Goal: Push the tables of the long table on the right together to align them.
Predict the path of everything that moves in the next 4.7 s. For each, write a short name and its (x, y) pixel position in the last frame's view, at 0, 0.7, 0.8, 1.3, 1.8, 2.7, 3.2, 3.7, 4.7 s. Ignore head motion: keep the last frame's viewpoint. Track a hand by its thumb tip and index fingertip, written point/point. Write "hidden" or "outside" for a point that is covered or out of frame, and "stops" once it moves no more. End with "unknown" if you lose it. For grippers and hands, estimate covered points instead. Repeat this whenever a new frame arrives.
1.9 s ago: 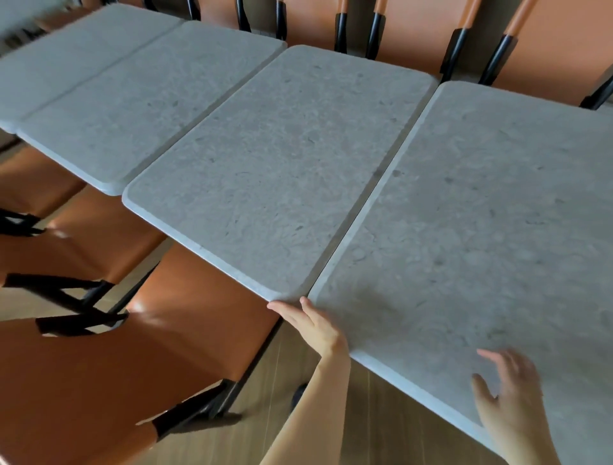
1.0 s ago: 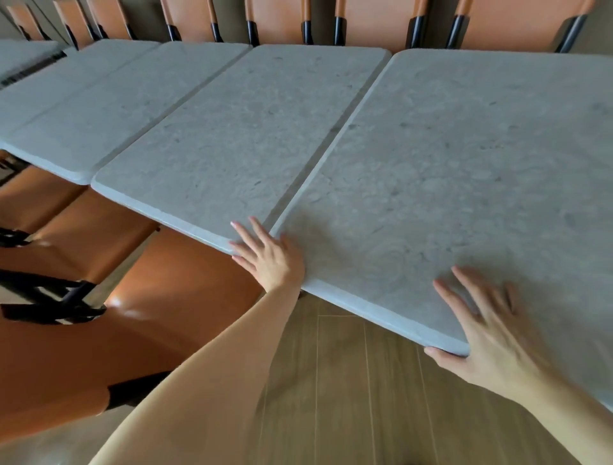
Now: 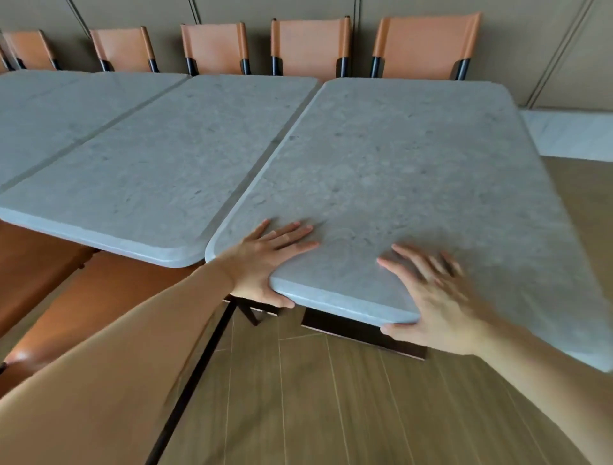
gray marble-top table: (407, 177) (406, 177) (404, 180) (404, 178) (404, 173) (377, 180) stops
left hand: (294, 304)/(317, 239) (295, 305)/(321, 239) (295, 307)/(319, 241) (295, 298)/(322, 234) (297, 291)/(322, 228) (371, 266)/(342, 231) (501, 196)/(463, 197) outside (540, 131)/(490, 137)
right hand: (384, 333)/(382, 263) (388, 336)/(381, 255) (385, 337)/(380, 257) (386, 326)/(379, 246) (385, 316)/(380, 241) (410, 249)/(409, 225) outside outside (564, 116)/(519, 111)

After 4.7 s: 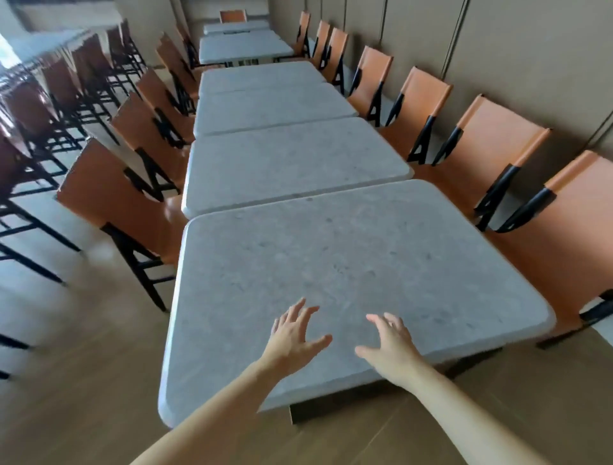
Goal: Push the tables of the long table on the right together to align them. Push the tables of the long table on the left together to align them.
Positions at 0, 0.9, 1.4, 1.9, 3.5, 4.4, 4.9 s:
gray marble-top table: (345, 273) (336, 262) (331, 260) (332, 259) hidden (361, 277) (361, 277)
left hand: (331, 335)/(318, 304) (346, 396)/(333, 334) (346, 392)/(333, 333) (350, 399)/(335, 335) unknown
right hand: (354, 346)/(366, 315) (384, 350)/(392, 319) (383, 345)/(385, 308) (383, 345)/(385, 309) unknown

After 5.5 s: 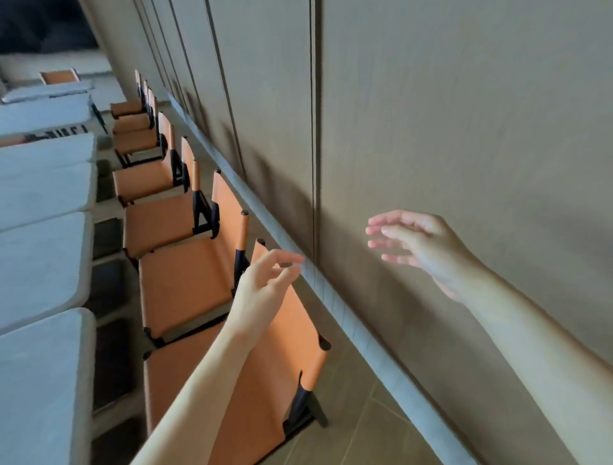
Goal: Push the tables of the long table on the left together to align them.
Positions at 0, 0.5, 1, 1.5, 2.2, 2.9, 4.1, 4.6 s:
gray marble-top table: (34, 268) (34, 268) (34, 268) (34, 268) (34, 268) (34, 268) (34, 268) outside
left hand: (297, 263)/(306, 258) (249, 209)/(254, 204) (155, 246)/(160, 238) (160, 215)/(162, 211) (137, 223)/(140, 216) (90, 290)/(88, 311) (100, 264)/(83, 265) (82, 296)/(47, 283)
right hand: (383, 229)/(371, 227) (291, 180)/(281, 182) (161, 217)/(154, 223) (148, 198)/(143, 205) (127, 194)/(123, 199) (82, 250)/(76, 254) (95, 247)/(93, 245) (92, 244)/(59, 250)

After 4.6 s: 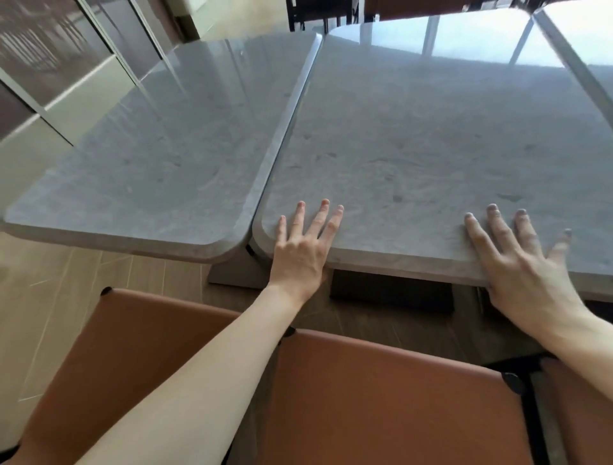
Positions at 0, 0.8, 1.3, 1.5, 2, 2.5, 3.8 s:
gray marble-top table: (441, 139) (439, 131) (440, 133) (436, 136) (423, 140) (406, 139) (487, 134)
gray marble-top table: (589, 43) (589, 43) (589, 43) (589, 43) (589, 43) (589, 43) outside
left hand: (303, 255)/(336, 205) (300, 258)/(340, 206) (298, 261)/(340, 212) (301, 263)/(339, 216) (379, 281)/(339, 212) (378, 279)/(339, 211) outside
right hand: (512, 292)/(480, 224) (519, 299)/(477, 225) (517, 289)/(478, 224) (513, 295)/(477, 229) (476, 306)/(471, 222) (496, 297)/(471, 226) outside

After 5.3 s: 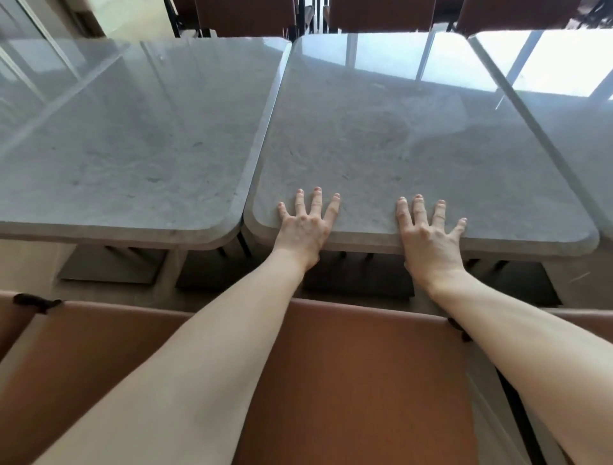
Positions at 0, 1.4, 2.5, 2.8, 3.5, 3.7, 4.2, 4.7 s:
gray marble-top table: (402, 134) (392, 136) (391, 134) (383, 133) stops
gray marble-top table: (570, 105) (570, 105) (570, 105) (570, 105) (570, 105) (570, 105) (570, 105) outside
left hand: (302, 237)/(334, 191) (424, 228)/(424, 199) (434, 224)/(414, 206) (509, 231)/(478, 213) outside outside outside outside
right hand: (420, 250)/(407, 200) (442, 247)/(468, 199) (451, 243)/(478, 199) (526, 236)/(525, 207) outside outside outside outside

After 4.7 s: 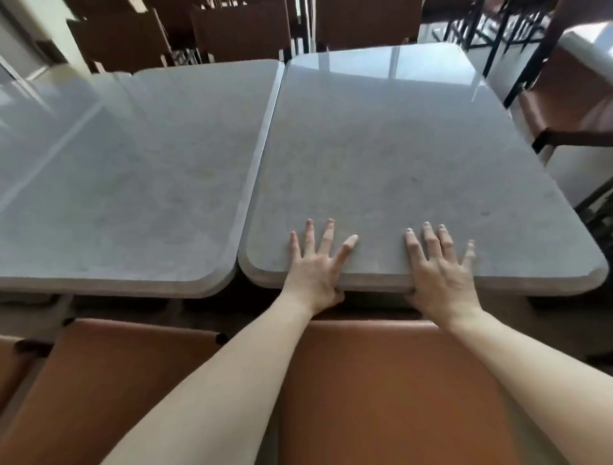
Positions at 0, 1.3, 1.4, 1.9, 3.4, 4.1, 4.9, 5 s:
left hand: (342, 293)/(353, 233) (313, 274)/(337, 231) (314, 274)/(338, 231) (312, 289)/(338, 243) (349, 271)/(347, 231) (343, 262)/(342, 232) (225, 274)/(194, 283) (217, 271)/(196, 282)
right hand: (416, 313)/(415, 242) (444, 288)/(416, 234) (440, 288)/(417, 236) (437, 302)/(417, 246) (412, 269)/(414, 227) (410, 266)/(414, 225) stops

